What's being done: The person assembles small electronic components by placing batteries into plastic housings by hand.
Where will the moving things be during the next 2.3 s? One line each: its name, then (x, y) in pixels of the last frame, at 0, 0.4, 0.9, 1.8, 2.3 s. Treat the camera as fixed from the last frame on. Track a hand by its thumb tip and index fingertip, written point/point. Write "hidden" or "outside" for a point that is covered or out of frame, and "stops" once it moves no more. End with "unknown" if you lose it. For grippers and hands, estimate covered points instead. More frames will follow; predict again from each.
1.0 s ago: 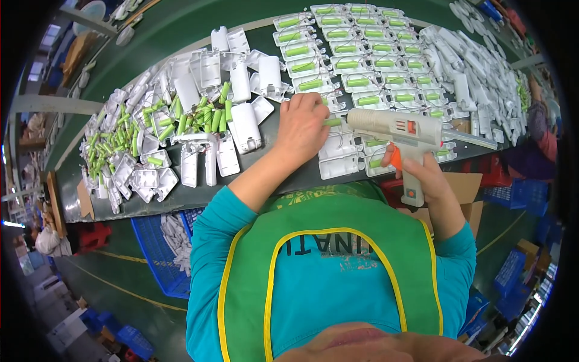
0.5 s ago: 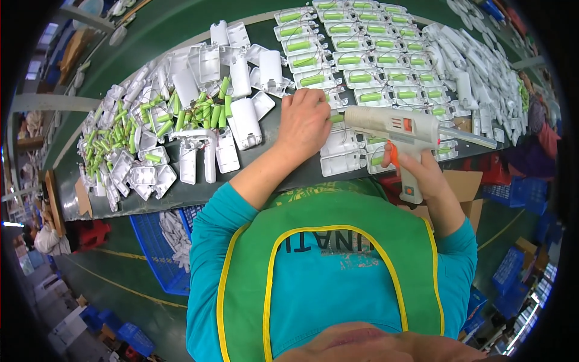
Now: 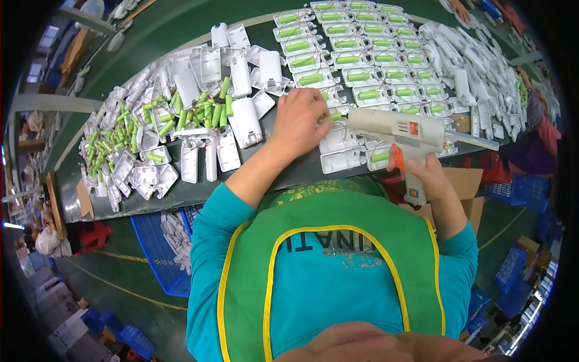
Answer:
white hot glue gun with orange trigger: (407, 134) (418, 129) (401, 155) (397, 158) (403, 155)
left hand: (326, 124)/(324, 118) (334, 114)/(329, 111) (321, 111)/(332, 98) (326, 96)/(322, 95) (262, 96)/(260, 90)
right hand: (408, 161)/(396, 144) (424, 153)/(402, 140) (402, 179)/(390, 163) (392, 186)/(386, 168) (403, 183)/(392, 164)

